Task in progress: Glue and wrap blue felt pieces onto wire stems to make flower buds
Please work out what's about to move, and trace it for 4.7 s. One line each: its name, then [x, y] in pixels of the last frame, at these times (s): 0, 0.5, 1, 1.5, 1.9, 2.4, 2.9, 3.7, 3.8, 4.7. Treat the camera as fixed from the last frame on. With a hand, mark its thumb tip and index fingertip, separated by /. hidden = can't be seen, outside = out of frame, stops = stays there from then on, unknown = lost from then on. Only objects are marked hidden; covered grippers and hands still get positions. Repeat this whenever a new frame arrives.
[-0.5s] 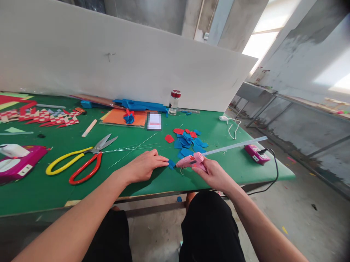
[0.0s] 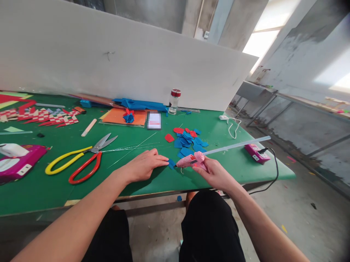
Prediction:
pink hot glue gun with glue stick: [192, 160] [192, 160] [192, 160] [192, 157] [192, 158] [193, 158] [191, 145] [196, 143] [195, 142] [190, 146]
left hand: [152, 166]/[171, 166] [152, 166]/[171, 165] [153, 166]/[171, 165] [152, 166]/[171, 166] [152, 165]/[171, 165] [152, 165]/[171, 165] [151, 161]/[167, 161] [244, 196]/[236, 211] [239, 181]/[243, 202] [222, 160]/[239, 186]
right hand: [193, 166]/[197, 172] [194, 165]/[201, 172] [194, 165]/[200, 172] [195, 165]/[200, 171] [195, 164]/[202, 172] [195, 164]/[201, 171] [193, 153]/[192, 153] [197, 151]/[194, 147] [196, 150]/[193, 142] [194, 152]/[190, 141]

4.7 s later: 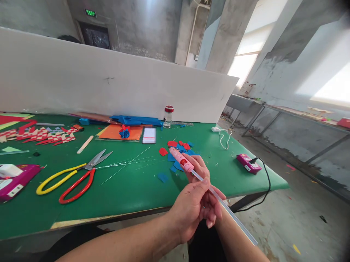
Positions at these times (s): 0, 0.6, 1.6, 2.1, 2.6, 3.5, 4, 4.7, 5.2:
pink hot glue gun with glue stick: [182, 160] [182, 161] [187, 157] [182, 171] [185, 169] [189, 165] [187, 165] [185, 168] [185, 169]
left hand: [207, 173]/[225, 198] [199, 168]/[214, 189] [163, 159]/[171, 157] [145, 152]/[149, 150] [150, 164]/[156, 165] [153, 173]/[163, 177] [152, 179]/[167, 183] [151, 178]/[163, 183] [151, 178]/[163, 183]
right hand: [186, 165]/[182, 155] [186, 166]/[182, 156] [184, 165]/[185, 166] [179, 177]/[172, 174] [182, 174]/[174, 171] [189, 170]/[186, 177] [188, 169]/[187, 175] [188, 171]/[182, 175] unknown

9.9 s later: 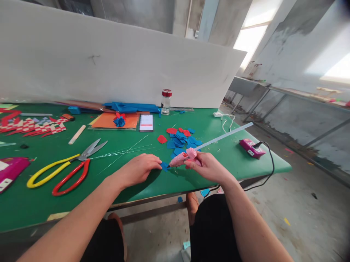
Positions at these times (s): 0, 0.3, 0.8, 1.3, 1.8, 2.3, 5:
right hand: [186, 162]/[188, 168] [186, 168]/[189, 166] [192, 167]/[188, 165] [191, 167]/[188, 165] [193, 166]/[188, 167] [190, 165]/[194, 168] unknown

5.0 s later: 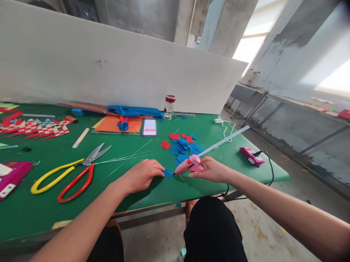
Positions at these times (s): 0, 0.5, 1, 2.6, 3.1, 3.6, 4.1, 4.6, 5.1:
pink hot glue gun with glue stick: hidden [187, 165] [196, 160] [220, 154] stops
short thin wire stem: [177, 131] [177, 131] [177, 131] [177, 131] [177, 131] [177, 131] [177, 131] [175, 130] [169, 125]
left hand: [151, 175]/[165, 179] [151, 175]/[165, 179] [151, 174]/[165, 179] [151, 166]/[160, 169] [156, 169]/[164, 172] [170, 132]/[172, 134] [177, 137]/[175, 135] [174, 134]/[172, 130] [176, 132]/[173, 129]

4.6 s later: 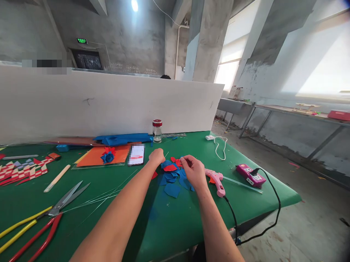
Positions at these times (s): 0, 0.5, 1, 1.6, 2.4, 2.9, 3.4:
short thin wire stem: [166, 154] [157, 152] [143, 148] [136, 187] [141, 193] [129, 179] [127, 189]
left hand: [166, 159]/[163, 155] [168, 157]/[164, 154] [141, 157]/[142, 155] [141, 190]/[140, 194] [145, 192]/[146, 199] [129, 187]/[130, 194] [107, 204]/[112, 201]
right hand: [182, 158]/[180, 163] [183, 158]/[180, 163] [187, 158]/[185, 161] [137, 187]/[137, 184] [145, 180]/[148, 186] [149, 175]/[151, 171] [159, 170]/[157, 171]

